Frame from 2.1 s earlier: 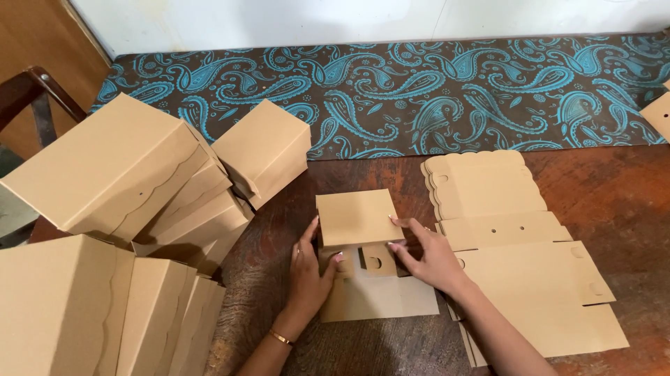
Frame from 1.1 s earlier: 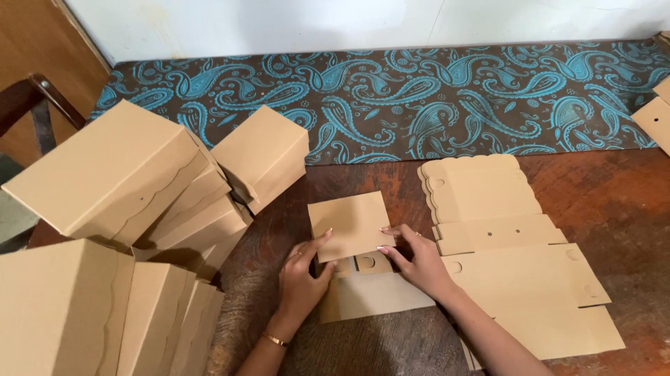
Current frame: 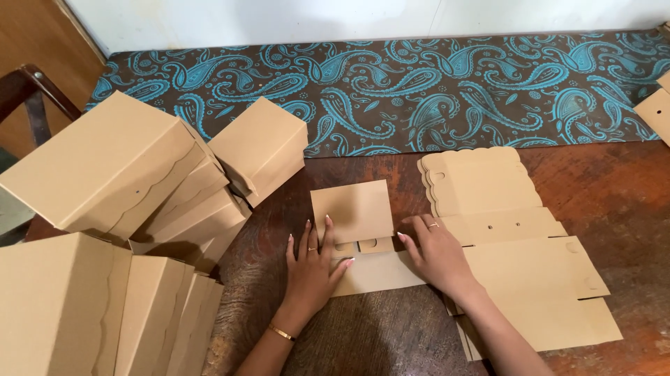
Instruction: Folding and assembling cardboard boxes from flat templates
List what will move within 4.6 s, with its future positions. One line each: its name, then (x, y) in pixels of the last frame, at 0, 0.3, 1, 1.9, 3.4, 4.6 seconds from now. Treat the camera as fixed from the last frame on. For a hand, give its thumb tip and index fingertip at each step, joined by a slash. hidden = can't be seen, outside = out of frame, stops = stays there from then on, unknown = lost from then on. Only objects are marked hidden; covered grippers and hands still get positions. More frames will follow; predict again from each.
brown cardboard box template with scalloped lid: (358, 236) (358, 236) (349, 229) (353, 224) (358, 235) (360, 235)
left hand: (351, 262)/(330, 220) (352, 261)/(328, 218) (341, 258)/(328, 219) (331, 249)/(333, 222) (341, 261)/(331, 236) (344, 260)/(339, 235)
right hand: (402, 237)/(405, 227) (401, 236)/(406, 239) (390, 280)/(379, 260) (386, 257)/(382, 254) (383, 257)/(379, 233) (388, 250)/(380, 236)

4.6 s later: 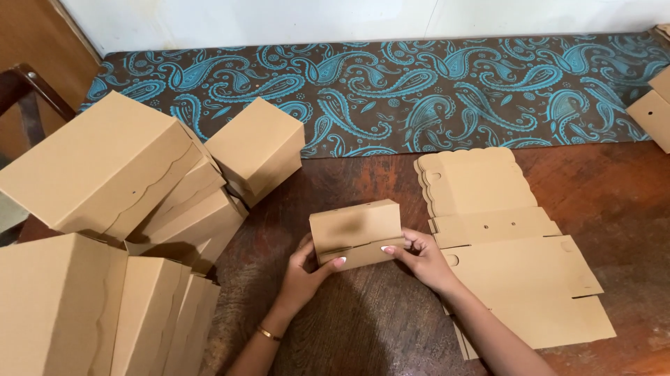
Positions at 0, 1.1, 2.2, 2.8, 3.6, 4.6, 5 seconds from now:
brown cardboard box template with scalloped lid: (357, 235) (359, 235) (368, 256) (350, 241) (371, 245) (389, 214) (391, 207)
left hand: (342, 259)/(336, 235) (330, 249)/(320, 227) (378, 190)/(384, 164) (351, 156)/(339, 134) (379, 176)/(387, 155) (381, 187)/(380, 166) (350, 168)/(327, 130)
right hand: (385, 249)/(377, 236) (413, 245)/(400, 203) (384, 198)/(399, 181) (389, 186)/(387, 175) (401, 164)/(402, 168) (438, 141)/(447, 116) (454, 127)/(459, 122)

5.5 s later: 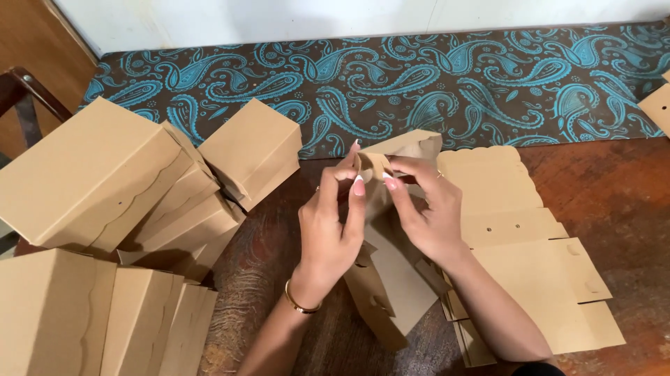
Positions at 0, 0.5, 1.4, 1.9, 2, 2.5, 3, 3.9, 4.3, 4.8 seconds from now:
brown cardboard box template with scalloped lid: (385, 240) (394, 238) (389, 232) (385, 249) (386, 249) (364, 206) (357, 158) (381, 194) (369, 184) (356, 165)
left hand: (359, 181)/(358, 182) (364, 183)/(364, 183) (384, 193)/(368, 152) (385, 192)/(365, 155) (389, 194)/(372, 158) (317, 164)/(293, 127) (251, 150)/(278, 135) (345, 188)/(341, 177) (334, 173)/(340, 160) (355, 179)/(358, 151)
right hand: (393, 177)/(389, 166) (392, 184)/(383, 173) (404, 225)/(378, 180) (382, 199)/(385, 179) (384, 200)/(382, 186) (451, 150)/(449, 143) (438, 221)/(416, 156) (412, 221)/(404, 156) (423, 172)/(426, 164) (403, 167)/(403, 174)

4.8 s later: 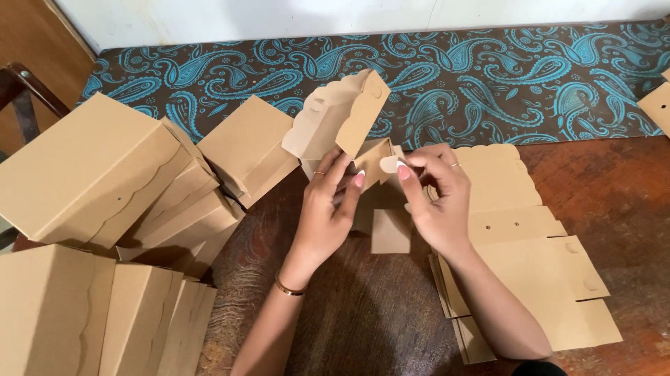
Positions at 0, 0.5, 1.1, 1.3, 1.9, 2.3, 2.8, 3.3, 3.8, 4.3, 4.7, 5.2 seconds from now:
brown cardboard box template with scalloped lid: (356, 162) (345, 164) (340, 162) (337, 160) (313, 139) (339, 149) (397, 134) (379, 156) (356, 183) (356, 178) (363, 172) (392, 153)
left hand: (355, 176)/(358, 148) (357, 179)/(359, 143) (362, 179)/(361, 141) (364, 179)/(362, 141) (349, 199)/(370, 147) (365, 209)/(391, 160) (308, 162)/(306, 152) (294, 156)/(305, 176) (321, 159)/(327, 180) (318, 161)/(325, 180) (322, 171)/(327, 186) (355, 175)/(348, 187)
right hand: (403, 165)/(402, 171) (389, 172)/(390, 179) (391, 175)/(390, 179) (396, 176)/(390, 187) (381, 187)/(391, 133) (401, 171)/(411, 152) (466, 131)/(456, 100) (445, 132)/(435, 123) (378, 167)/(366, 179) (379, 165)/(369, 154) (387, 174)/(376, 162) (381, 187)/(379, 165)

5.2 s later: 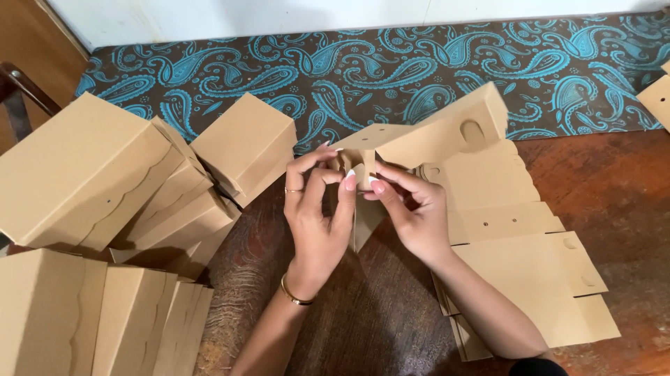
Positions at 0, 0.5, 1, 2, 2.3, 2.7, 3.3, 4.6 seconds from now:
brown cardboard box template with scalloped lid: (387, 151) (388, 150) (386, 168) (378, 159) (373, 158) (336, 159) (346, 158) (382, 107)
left hand: (350, 175)/(342, 187) (372, 181)/(351, 182) (380, 194)/(364, 151) (376, 185)/(360, 172) (383, 196)/(353, 177) (299, 165)/(284, 145) (258, 144)/(271, 126) (383, 204)/(354, 150)
right hand: (377, 186)/(375, 164) (382, 185)/(376, 163) (387, 190)/(372, 175) (378, 209)/(371, 184) (371, 224)/(367, 206) (460, 149)/(456, 123) (423, 147)/(415, 122) (462, 125)/(437, 126)

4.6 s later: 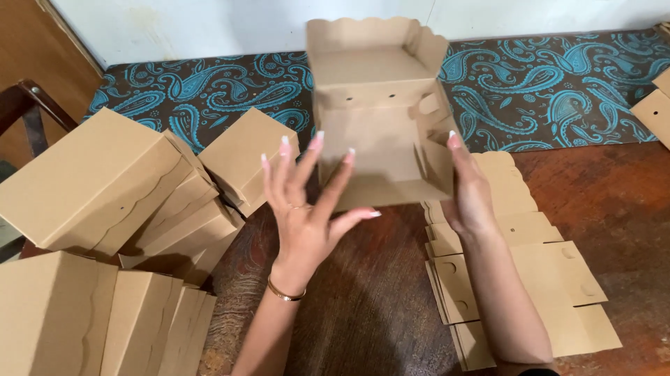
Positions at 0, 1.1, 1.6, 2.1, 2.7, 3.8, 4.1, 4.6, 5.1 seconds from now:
brown cardboard box template with scalloped lid: (379, 120) (353, 193) (355, 198) (352, 195) (341, 186) (340, 185) (335, 185) (335, 188) (337, 191)
left hand: (380, 212)/(351, 160) (396, 201)/(399, 196) (404, 200)/(407, 200) (392, 196)/(397, 203) (382, 192)/(380, 194) (380, 198)/(379, 190) (377, 199)/(374, 185) (381, 194)/(376, 181) (382, 194)/(378, 183)
right hand: (454, 137)/(431, 138) (398, 201)/(407, 184) (412, 199)/(415, 197) (402, 193)/(405, 193) (388, 188)/(391, 190) (389, 195)/(392, 190) (383, 188)/(384, 186) stops

